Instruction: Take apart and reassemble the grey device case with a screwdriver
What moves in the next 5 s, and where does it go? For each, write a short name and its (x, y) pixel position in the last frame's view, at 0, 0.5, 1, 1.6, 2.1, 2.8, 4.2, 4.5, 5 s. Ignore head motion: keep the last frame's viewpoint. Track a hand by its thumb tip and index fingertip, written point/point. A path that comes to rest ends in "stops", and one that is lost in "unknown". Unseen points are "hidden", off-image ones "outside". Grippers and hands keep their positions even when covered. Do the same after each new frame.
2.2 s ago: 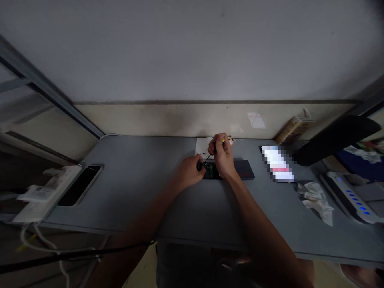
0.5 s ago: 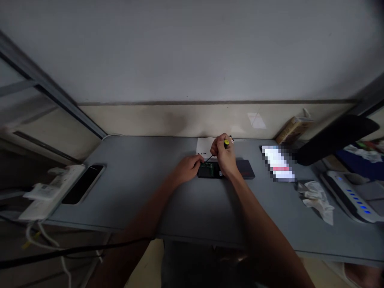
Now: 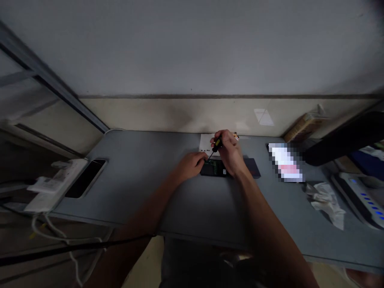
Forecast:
black and yellow screwdriver: (215, 148) (220, 148) (227, 151) (244, 168) (237, 167) (238, 147) (237, 156) (236, 155) (229, 151)
grey case cover: (250, 168) (250, 168) (250, 168) (239, 169) (229, 170) (224, 169) (220, 165) stops
left hand: (201, 160)/(208, 162) (200, 160)/(208, 161) (200, 160)/(208, 161) (206, 174)/(209, 157) (208, 180)/(210, 157) (213, 174)/(214, 164) (205, 160)/(211, 162) stops
right hand: (224, 129)/(217, 138) (227, 130)/(224, 138) (227, 133)/(229, 140) (243, 180)/(235, 161) (235, 181)/(227, 164) (255, 131)/(238, 144) (251, 136)/(241, 151) (252, 136)/(242, 151) (237, 141)/(230, 150)

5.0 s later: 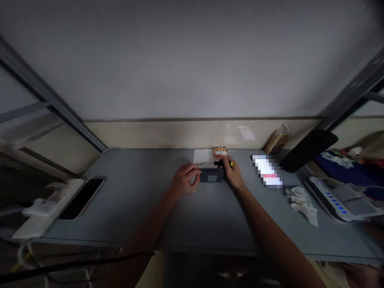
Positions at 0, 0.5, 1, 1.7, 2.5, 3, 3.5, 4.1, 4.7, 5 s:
black and yellow screwdriver: (218, 163) (227, 161) (237, 165) (239, 167) (219, 163) (217, 163) (228, 159) (228, 161) (227, 164) (225, 165)
left hand: (197, 173)/(203, 174) (201, 174)/(207, 173) (212, 177)/(216, 174) (213, 177)/(218, 172) (203, 175)/(213, 172) (190, 166)/(195, 165) (201, 172)/(202, 171) (206, 190)/(207, 167) (202, 169)/(199, 180) (197, 165)/(202, 169)
right hand: (223, 155)/(219, 162) (236, 151)/(231, 159) (245, 154)/(244, 162) (247, 157)/(247, 163) (222, 158)/(219, 162) (221, 158)/(218, 162) (240, 147)/(231, 157) (238, 148)/(231, 158) (242, 148)/(231, 161) (239, 148)/(228, 162)

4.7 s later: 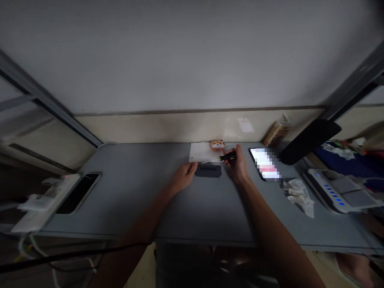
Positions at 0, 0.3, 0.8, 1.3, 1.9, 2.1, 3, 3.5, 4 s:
black and yellow screwdriver: (223, 158) (221, 159) (220, 159) (218, 155) (210, 157) (216, 155) (238, 159) stops
left hand: (197, 163)/(195, 174) (192, 159)/(198, 163) (190, 166)/(198, 167) (189, 166)/(199, 167) (191, 171)/(200, 173) (201, 176)/(214, 172) (204, 175)/(217, 166) stops
right hand: (239, 141)/(227, 154) (235, 141)/(224, 155) (233, 142)/(224, 155) (231, 144)/(220, 153) (216, 153)/(210, 157) (226, 145)/(218, 153) (245, 147)/(245, 154) stops

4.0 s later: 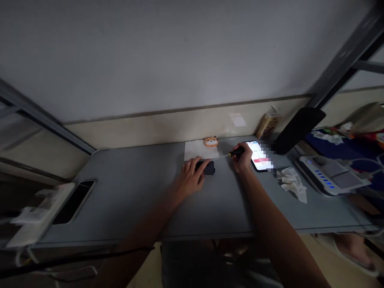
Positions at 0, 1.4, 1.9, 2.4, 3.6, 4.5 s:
black and yellow screwdriver: (231, 154) (233, 152) hidden hidden (213, 174) (212, 175)
left hand: (199, 172)/(209, 160) (201, 173)/(211, 162) (191, 167)/(199, 161) (196, 170)/(195, 163) (193, 162)/(197, 162) (195, 165)/(198, 169)

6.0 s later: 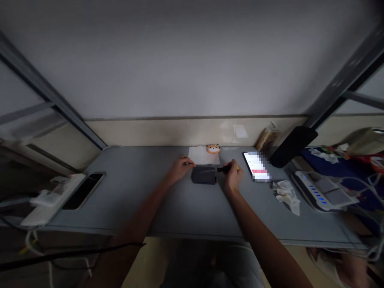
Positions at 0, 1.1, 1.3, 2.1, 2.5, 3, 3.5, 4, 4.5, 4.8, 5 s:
black and yellow screwdriver: (221, 170) (224, 170) (219, 170) (212, 167) (229, 171) (212, 167) (214, 165) (222, 162) (224, 162) (224, 162) (229, 164)
grey case cover: (205, 175) (197, 181) (194, 181) (200, 183) stops
left hand: (195, 162)/(194, 165) (194, 174)/(199, 164) (192, 168)/(201, 166) (191, 165)/(192, 165) (193, 168)/(196, 168) (196, 170)/(198, 166) (197, 168)/(199, 166) (194, 157)/(195, 158) (187, 157)/(189, 158) (192, 164)/(194, 165) (196, 198)/(209, 179)
right hand: (233, 156)/(225, 165) (234, 157)/(227, 166) (228, 159)/(221, 169) (218, 159)/(214, 168) (238, 158)/(231, 168) (217, 157)/(214, 167) (223, 155)/(217, 164) (235, 152)/(226, 161) (237, 152)/(228, 161) (237, 152)/(228, 161) (244, 151)/(234, 161)

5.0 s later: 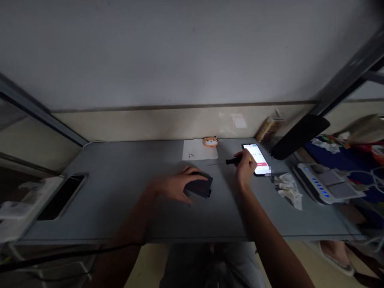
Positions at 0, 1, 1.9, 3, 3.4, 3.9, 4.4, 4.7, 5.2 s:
black and yellow screwdriver: (230, 162) (211, 175) (221, 169) (236, 166) (230, 169) (217, 170) (209, 171) stops
grey case cover: (199, 185) (202, 174) (214, 174) (222, 173) (222, 173) (219, 176) (234, 173) stops
green circuit board: hidden hidden (196, 173) (198, 165) (201, 168) (201, 192) stops
left hand: (194, 201)/(208, 179) (196, 188)/(206, 162) (189, 184)/(201, 161) (204, 173)/(203, 155) (207, 176)/(208, 158) (201, 198)/(202, 178) (185, 180)/(189, 170) (182, 176)/(185, 169) (186, 181)/(188, 173)
right hand: (247, 147)/(235, 158) (215, 166)/(209, 177) (225, 154)/(222, 169) (257, 152)/(241, 162) (238, 156)/(230, 167) (221, 157)/(217, 170) (214, 158)/(209, 169) stops

